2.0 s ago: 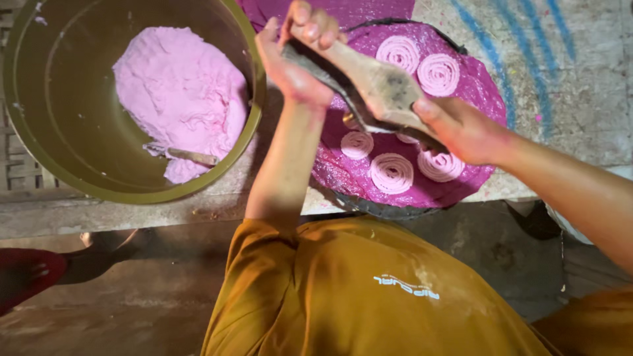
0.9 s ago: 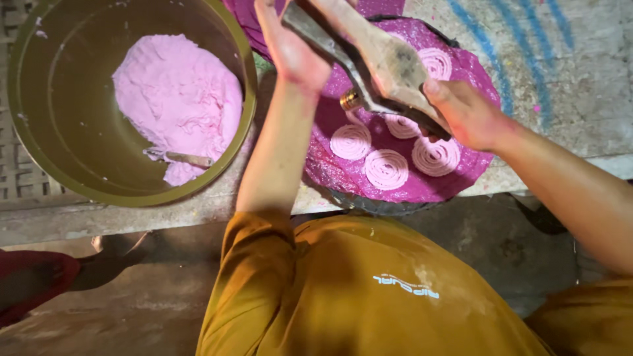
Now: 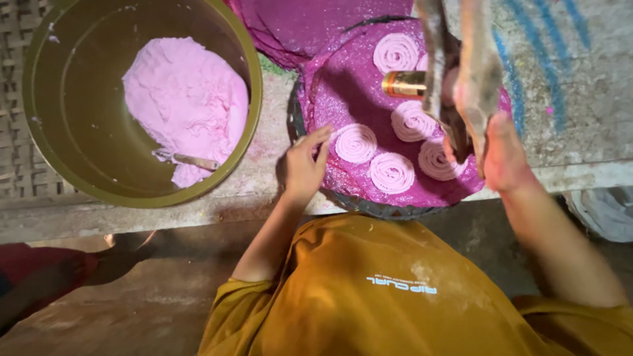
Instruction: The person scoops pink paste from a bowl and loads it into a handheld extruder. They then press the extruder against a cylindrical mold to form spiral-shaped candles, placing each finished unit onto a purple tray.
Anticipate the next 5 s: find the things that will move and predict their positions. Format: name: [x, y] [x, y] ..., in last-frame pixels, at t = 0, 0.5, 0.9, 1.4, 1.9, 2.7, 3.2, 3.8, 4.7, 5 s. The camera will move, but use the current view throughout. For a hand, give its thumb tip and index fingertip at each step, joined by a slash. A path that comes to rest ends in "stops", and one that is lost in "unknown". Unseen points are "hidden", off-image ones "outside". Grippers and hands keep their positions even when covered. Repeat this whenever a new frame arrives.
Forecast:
wooden extruder base with gold barrel: [427, 87] [464, 109] [474, 110] [477, 111] [474, 110] [492, 105] [351, 127] [344, 112] [331, 117] [353, 97]
wooden extruder handle with plunger: [477, 79] [515, 100] [523, 104] [526, 108] [523, 107] [536, 93] [376, 102] [357, 88] [349, 92] [369, 71]
round purple-lined tray with black rim: [398, 117] [398, 117] [398, 117] [398, 117] [398, 117] [379, 124] [363, 115] stops
left hand: [326, 143]/[331, 131] [335, 157]/[335, 145] [325, 168]/[334, 149] [325, 170]/[336, 160] [323, 169]/[333, 157] [306, 158]/[285, 144] [263, 30]/[303, 22] [261, 42]/[278, 55] [235, 38]/[257, 50] [266, 17]/[285, 29]
right hand: [506, 118]/[450, 113] [527, 151]/[461, 147] [533, 154]/[467, 154] [536, 156]/[469, 154] [531, 156]/[465, 152] [544, 134]/[471, 151] [411, 116]/[397, 151] [381, 93]/[392, 112] [382, 96]/[398, 131] [404, 73]/[420, 110]

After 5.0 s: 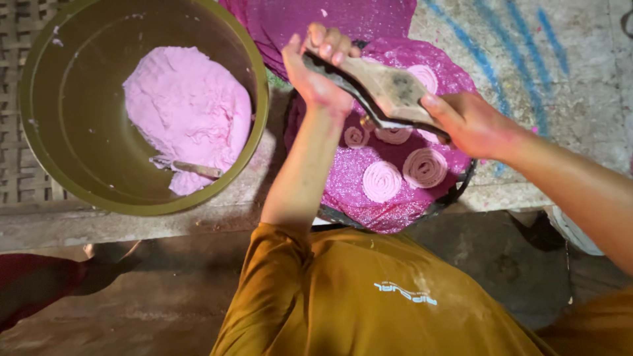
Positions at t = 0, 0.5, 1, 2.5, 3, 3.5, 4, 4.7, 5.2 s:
wooden extruder base with gold barrel: [376, 117] [369, 139] [360, 105] [411, 132] [413, 132] [409, 108] [445, 122] [457, 139] [453, 143]
wooden extruder handle with plunger: [394, 93] [391, 114] [379, 81] [440, 109] [446, 109] [441, 95] [481, 108] [490, 130] [482, 135]
left hand: [297, 36]/[316, 49] [289, 52]/[307, 66] [281, 15]/[301, 29] [342, 15]/[360, 37] [337, 8]/[355, 34] [368, 44]/[379, 39] [362, 148]/[353, 142] [344, 112]/[349, 117] [349, 130]/[355, 128]
right hand: [427, 97]/[438, 132] [425, 119]/[434, 157] [409, 86]/[417, 120] [471, 123]/[471, 160] [484, 126]/[491, 167] [472, 118]/[472, 151] [510, 142]/[467, 162] [511, 167]/[465, 172] [505, 169]/[460, 173]

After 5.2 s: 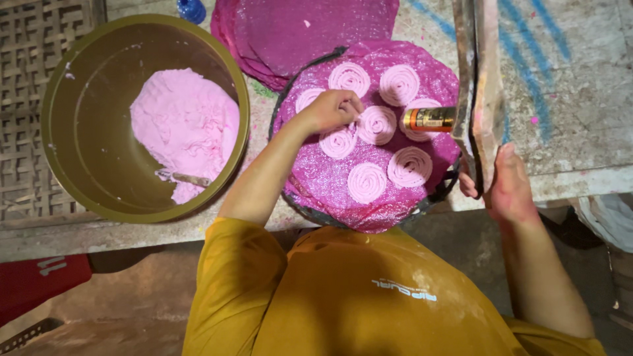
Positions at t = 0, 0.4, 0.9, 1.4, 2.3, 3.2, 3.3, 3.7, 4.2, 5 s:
wooden extruder base with gold barrel: [455, 120] [446, 123] [439, 123] [457, 122] [456, 119] [123, 289] [104, 276] outside outside outside
wooden extruder handle with plunger: [487, 107] [478, 108] [470, 105] [489, 107] [489, 106] [157, 293] [122, 287] outside outside outside
small wooden-handled spatula: [188, 179] [188, 179] [188, 179] [188, 179] [188, 179] [188, 179] [188, 179] [188, 179] [146, 158] [172, 161]
left hand: [351, 116]/[358, 113] [330, 113]/[333, 109] [323, 126]/[324, 120] [191, 122]/[178, 124] [332, 122]/[338, 108] [143, 266]/[150, 252] [114, 253]/[119, 240] outside/[35, 204] outside outside
right hand: [513, 143]/[466, 151] [502, 144]/[458, 159] [497, 145]/[454, 162] [511, 152]/[464, 164] [510, 146]/[461, 160] [167, 287]/[203, 257] [131, 269]/[170, 248] outside [159, 179]/[145, 156] [167, 170]/[163, 163]

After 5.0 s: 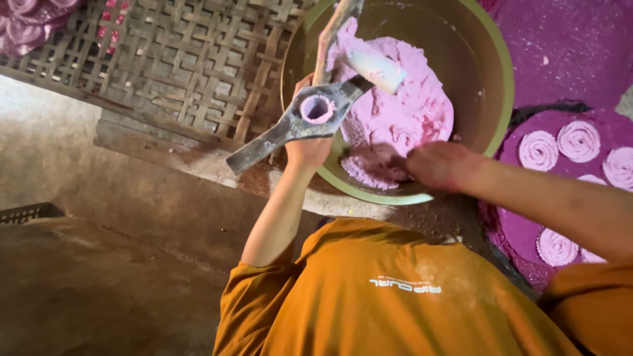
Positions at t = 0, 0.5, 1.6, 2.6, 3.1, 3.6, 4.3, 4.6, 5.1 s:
wooden extruder base with gold barrel: [315, 112] [342, 124] [304, 97] [278, 63] [480, 204] outside outside [632, 251] outside
wooden extruder handle with plunger: [344, 51] [387, 58] [327, 35] outside outside outside outside outside outside
round purple-lined tray with black rim: [574, 198] [574, 198] [574, 198] [574, 198] [574, 198] [574, 198] [610, 196] outside outside
small wooden-handled spatula: [398, 163] [460, 151] [411, 104] [387, 145] [430, 153] [484, 164] stops
left hand: [344, 105]/[321, 78] [367, 126]/[345, 79] [326, 99]/[324, 85] [301, 75]/[296, 62] [491, 233]/[506, 197] outside [510, 203]/[480, 176] outside [612, 146]/[628, 157]
right hand: [415, 176]/[405, 165] [484, 161]/[460, 155] [448, 130]/[439, 112] [397, 153]/[388, 138] outside outside outside outside outside

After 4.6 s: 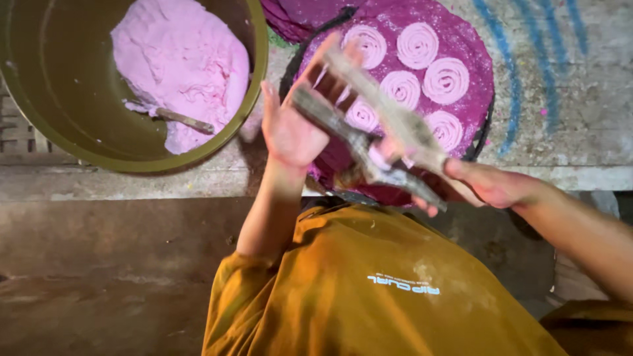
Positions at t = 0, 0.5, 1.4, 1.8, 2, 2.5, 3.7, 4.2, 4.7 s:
wooden extruder base with gold barrel: [366, 160] [364, 144] [363, 131] [390, 138] [364, 124] [392, 153] [414, 149] [459, 172] [448, 135]
wooden extruder handle with plunger: [408, 133] [392, 120] [397, 106] [431, 113] [401, 100] [432, 126] [456, 126] [517, 148] [501, 117]
left hand: [265, 98]/[328, 56] [285, 64]/[303, 71] [270, 37]/[295, 48] [299, 45]/[326, 51] [266, 24]/[295, 35] [300, 56]/[327, 66] [327, 40]/[359, 49] [385, 31]/[418, 51] [368, 7]/[413, 39]
right hand: [451, 164]/[408, 168] [426, 135]/[421, 174] [438, 129]/[442, 166] [465, 130]/[469, 167] [438, 118]/[440, 146] [468, 141]/[464, 180] [491, 143]/[487, 185] [572, 179]/[533, 208] [537, 149]/[507, 178]

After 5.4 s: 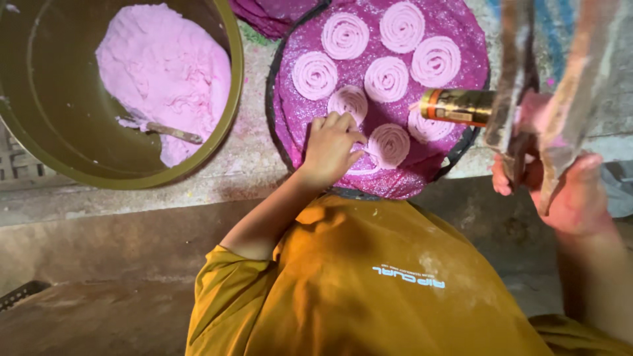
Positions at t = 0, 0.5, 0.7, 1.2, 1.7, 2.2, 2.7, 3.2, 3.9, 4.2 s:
wooden extruder base with gold barrel: [490, 109] [533, 112] [528, 115] [507, 105] [492, 103] [382, 107] [326, 130] [318, 120] [310, 118] [330, 137]
wooden extruder handle with plunger: [569, 114] [607, 131] [601, 131] [574, 113] [557, 108] [424, 87] [344, 103] [337, 89] [332, 86] [355, 109]
small pink paste spiral: [338, 147] [338, 147] [338, 147] [338, 147] [326, 158] hidden hidden hidden hidden hidden
left hand: [362, 156]/[363, 145] [369, 130]/[364, 125] [359, 122]/[355, 117] [321, 131]/[321, 127] [328, 165]/[322, 148] [242, 75]/[256, 33] [217, 72]/[249, 80] [191, 53]/[228, 61] [188, 49]/[223, 57] [219, 71]/[251, 80]
right hand: [600, 160]/[515, 118] outside/[533, 168] [626, 177]/[531, 162] [602, 155]/[508, 155] [580, 152]/[494, 150] [475, 112]/[419, 127] [386, 104]/[413, 136] [383, 91]/[411, 120] [372, 89]/[392, 117] [392, 107]/[408, 134]

